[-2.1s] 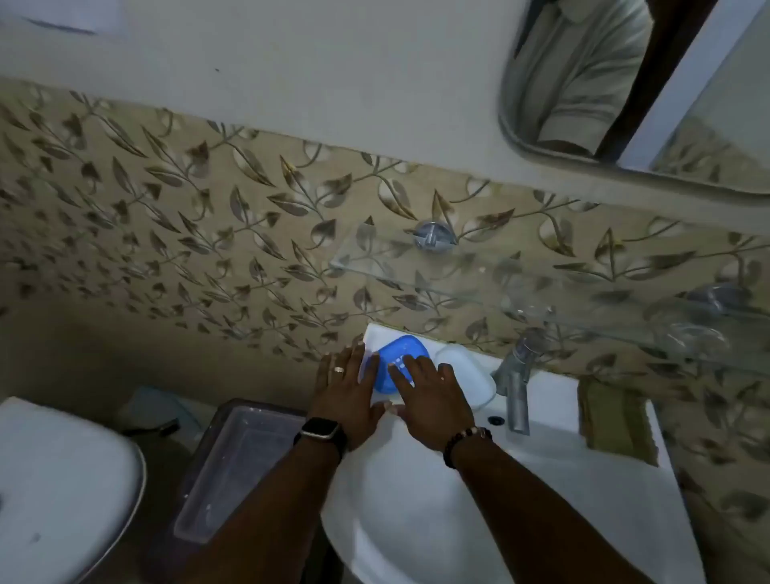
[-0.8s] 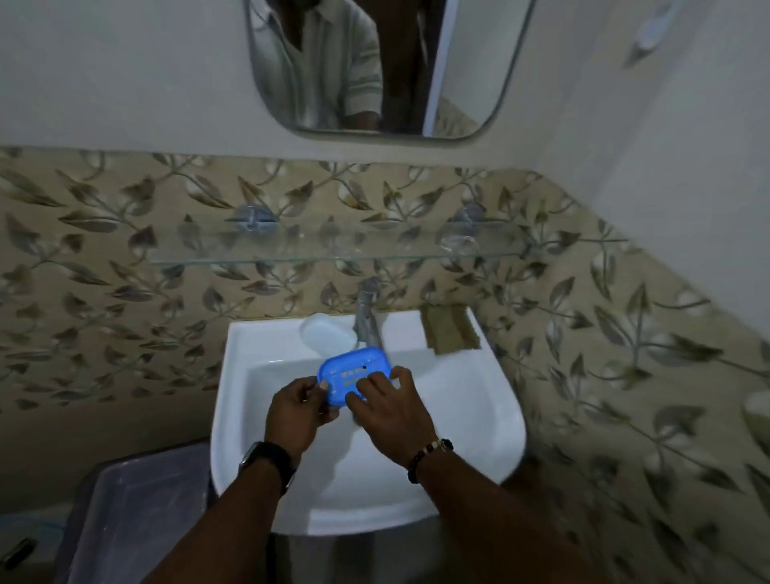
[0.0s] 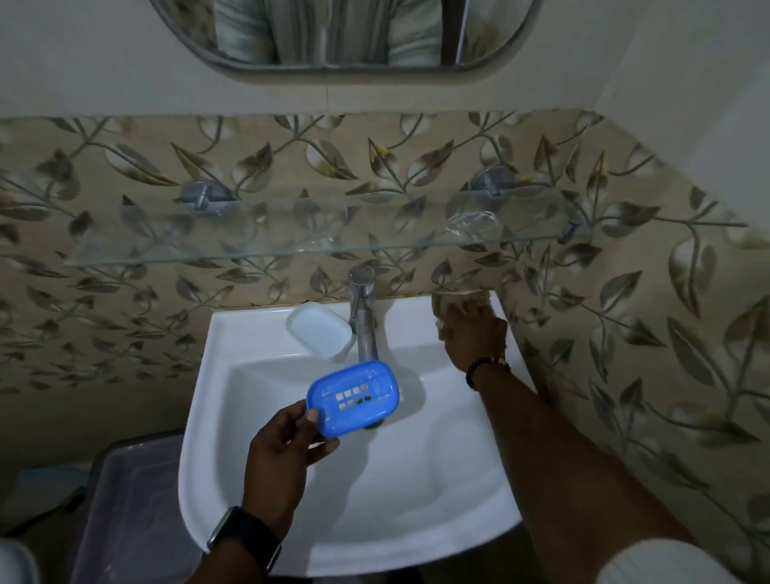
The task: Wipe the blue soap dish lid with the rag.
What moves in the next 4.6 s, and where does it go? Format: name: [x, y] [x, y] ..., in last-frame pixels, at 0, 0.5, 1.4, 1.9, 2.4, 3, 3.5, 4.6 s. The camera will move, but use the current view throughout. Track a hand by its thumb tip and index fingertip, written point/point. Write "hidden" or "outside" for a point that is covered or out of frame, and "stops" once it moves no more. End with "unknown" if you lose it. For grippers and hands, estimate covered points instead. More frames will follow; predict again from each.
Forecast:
blue soap dish lid: [353, 397] [341, 387] [305, 378] [306, 382] [321, 388] [341, 405] [336, 419] [342, 478]
olive green rag: [461, 306] [461, 314] [294, 406] [319, 388] [356, 398] [344, 434] [384, 464] [358, 442]
left hand: [310, 414]/[320, 405] [301, 405]/[308, 396] [270, 403]/[281, 392] [283, 406]/[297, 392] [271, 399]/[276, 380] [293, 422]/[301, 404] [285, 421]/[280, 399] [320, 443]/[329, 437]
right hand: [448, 330]/[448, 314] [474, 310]/[467, 312] [328, 447]/[275, 433] [333, 433]/[299, 419] [379, 417]/[373, 407] [371, 438]/[357, 435] [397, 423]/[372, 416] [374, 433]/[337, 414]

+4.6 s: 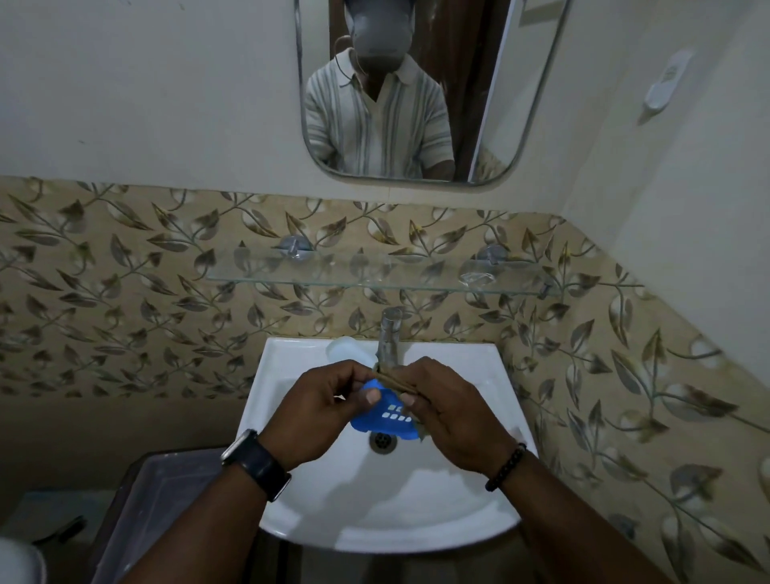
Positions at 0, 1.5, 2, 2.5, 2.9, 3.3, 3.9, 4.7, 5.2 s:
blue soap dish lid: [387, 413] [416, 385] [407, 388] [391, 378] [385, 383] [375, 372] [396, 384] [308, 374] [283, 359]
olive green rag: [401, 387] [457, 359] [429, 355] [425, 361] [416, 361] [393, 402] [439, 428] [369, 430] [410, 465]
left hand: [375, 389]/[380, 389] [385, 382]/[392, 386] [378, 379]/[386, 384] [357, 375]/[363, 381] [351, 374]/[362, 376] [339, 371]/[350, 373] [365, 412]/[378, 401] [279, 397]/[285, 393] [265, 380]/[273, 375]
right hand: [410, 386]/[388, 371] [464, 359]/[453, 362] [450, 378]/[421, 344] [452, 387]/[425, 352] [438, 389]/[414, 348] [421, 417]/[383, 389] [428, 375]/[413, 383] [359, 389]/[359, 411] [410, 445]/[401, 446]

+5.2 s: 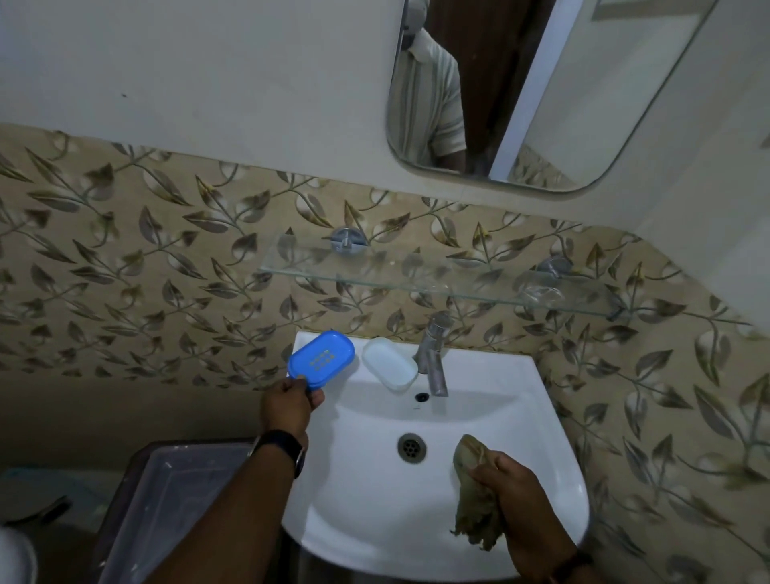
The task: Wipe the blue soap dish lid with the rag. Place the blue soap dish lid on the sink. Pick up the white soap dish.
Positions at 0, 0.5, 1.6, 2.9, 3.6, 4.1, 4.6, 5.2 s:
white soap dish: [390, 364] [390, 364] [390, 364] [390, 364] [390, 364] [390, 364] [394, 356] [384, 427]
olive green rag: [475, 494] [488, 471] [511, 423] [514, 352] [515, 370] stops
left hand: [303, 381]/[312, 376] [309, 365]/[309, 378] [484, 399]/[486, 409] [517, 377]/[514, 379] [408, 366]/[406, 335] [381, 401]/[383, 376] [388, 397]/[391, 377] [371, 429]/[366, 411]
right hand: [472, 470]/[463, 470] [478, 449]/[473, 445] [532, 420]/[531, 416] [516, 381]/[515, 364] [416, 362]/[415, 324] [399, 393]/[393, 382] [404, 389]/[400, 391] [401, 453]/[399, 460]

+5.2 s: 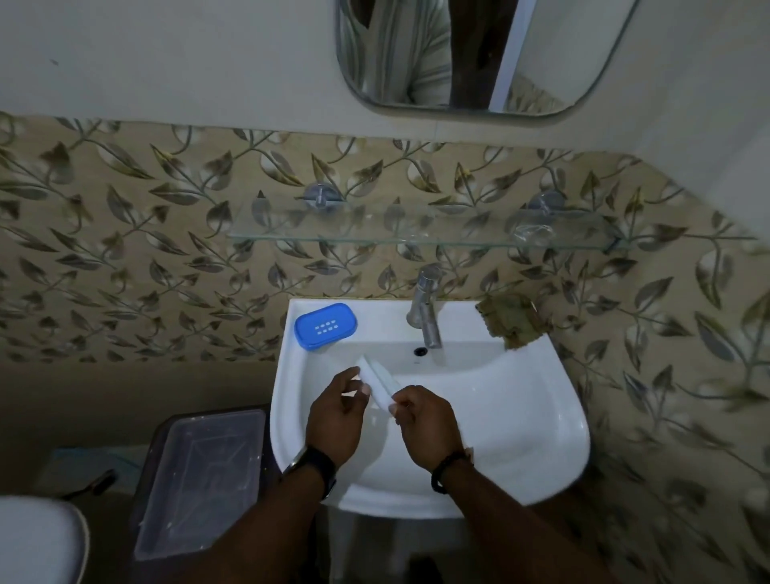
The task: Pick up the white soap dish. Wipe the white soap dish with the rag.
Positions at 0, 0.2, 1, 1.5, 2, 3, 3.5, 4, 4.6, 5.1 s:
white soap dish: [379, 383] [386, 382] [418, 372] [445, 350] [432, 353] [446, 346] [438, 363] [397, 359] [441, 389] [459, 373]
olive green rag: [511, 318] [511, 318] [511, 318] [511, 318] [495, 316] [410, 358] [395, 355] [418, 360] [467, 352] [476, 384]
left hand: [365, 386]/[360, 369] [367, 382]/[367, 359] [383, 336]/[390, 348] [416, 350]/[419, 348] [407, 352]/[410, 345] [394, 366]/[400, 344] [365, 368]/[376, 349] [366, 350]/[375, 332] [416, 366]/[407, 394] [455, 351]/[464, 377]
right hand: [396, 406]/[395, 412] [407, 405]/[404, 411] [439, 401]/[454, 408] [514, 344]/[516, 313] [508, 328]/[507, 307] [416, 398]/[402, 378] [379, 415]/[371, 390] [437, 387]/[417, 378] [468, 370]/[476, 355] [500, 396]/[485, 369]

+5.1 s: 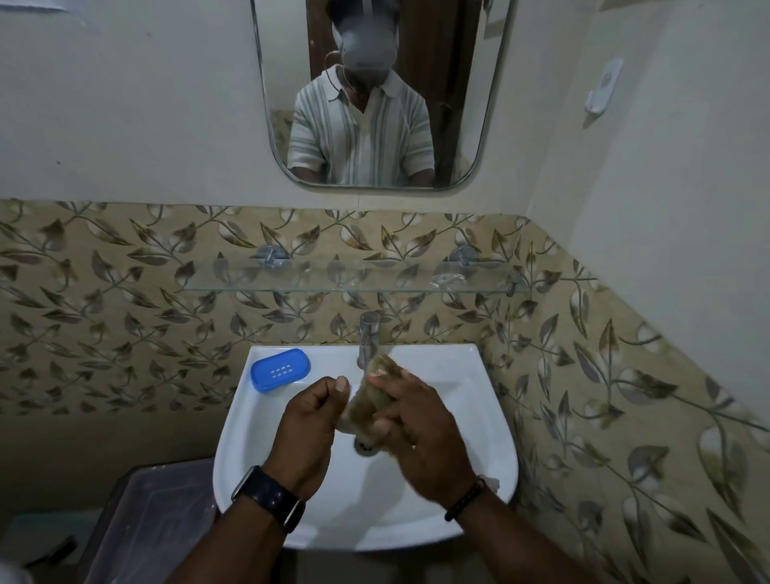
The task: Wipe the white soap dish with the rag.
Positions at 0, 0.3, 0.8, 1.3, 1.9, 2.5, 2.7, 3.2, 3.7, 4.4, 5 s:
white soap dish: [368, 399] [376, 389] [391, 370] [395, 408] [408, 367] [384, 353] [372, 360] [394, 383] [378, 380] [345, 395] [379, 395]
olive green rag: [368, 403] [430, 393] [396, 429] [407, 367] [413, 415] [400, 353] [388, 370] [416, 413] [406, 419] [432, 392] [442, 347]
left hand: [345, 374]/[357, 397] [363, 383]/[380, 400] [348, 375]/[363, 371] [357, 376]/[375, 395] [393, 367]/[399, 368] [392, 382]/[397, 382] [382, 385]/[386, 384] [360, 406]/[364, 397] [350, 382]/[347, 354] [308, 398]/[318, 386] [346, 396]/[353, 383]
right hand: [380, 410]/[375, 390] [381, 413]/[367, 383] [420, 376]/[406, 359] [404, 375]/[392, 346] [441, 359]/[419, 357] [399, 383]/[390, 349] [399, 382]/[389, 349] [435, 364]/[425, 361] [413, 380]/[413, 365] [457, 369]/[456, 360] [456, 335]/[454, 326]

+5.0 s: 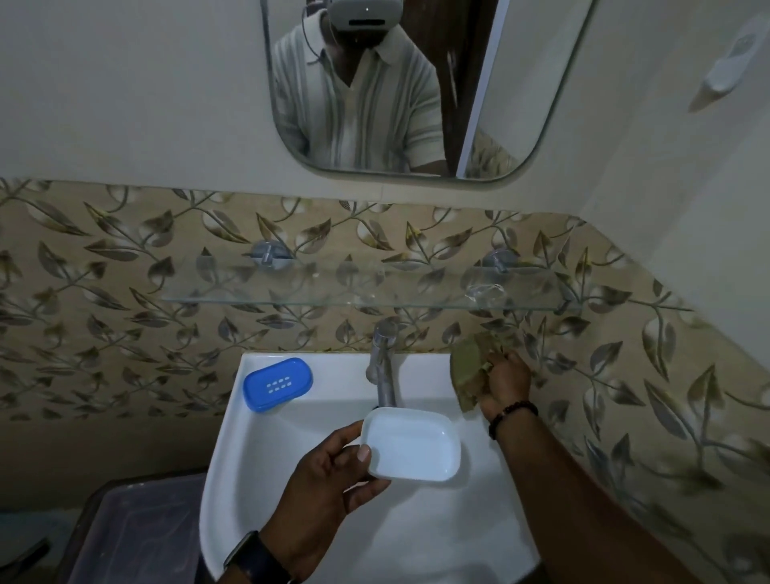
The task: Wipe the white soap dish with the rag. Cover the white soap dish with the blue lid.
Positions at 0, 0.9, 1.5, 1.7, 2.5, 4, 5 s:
blue soap dish lid: [278, 384] [278, 384] [278, 384] [278, 384] [278, 384] [276, 359] [337, 437]
white soap dish: [410, 444] [426, 402] [407, 407] [388, 423] [212, 501] [200, 441] [299, 431]
left hand: [371, 448]/[375, 424] [394, 411]/[393, 391] [370, 416]/[371, 395] [347, 436]/[351, 412] [163, 549]/[181, 517] [159, 473]/[171, 454] [294, 446]/[308, 416]
right hand: [487, 353]/[484, 341] [464, 374]/[471, 372] [469, 363]/[477, 341] [448, 356]/[457, 329] [281, 375]/[282, 334] [312, 372]/[289, 341] [341, 398]/[336, 393]

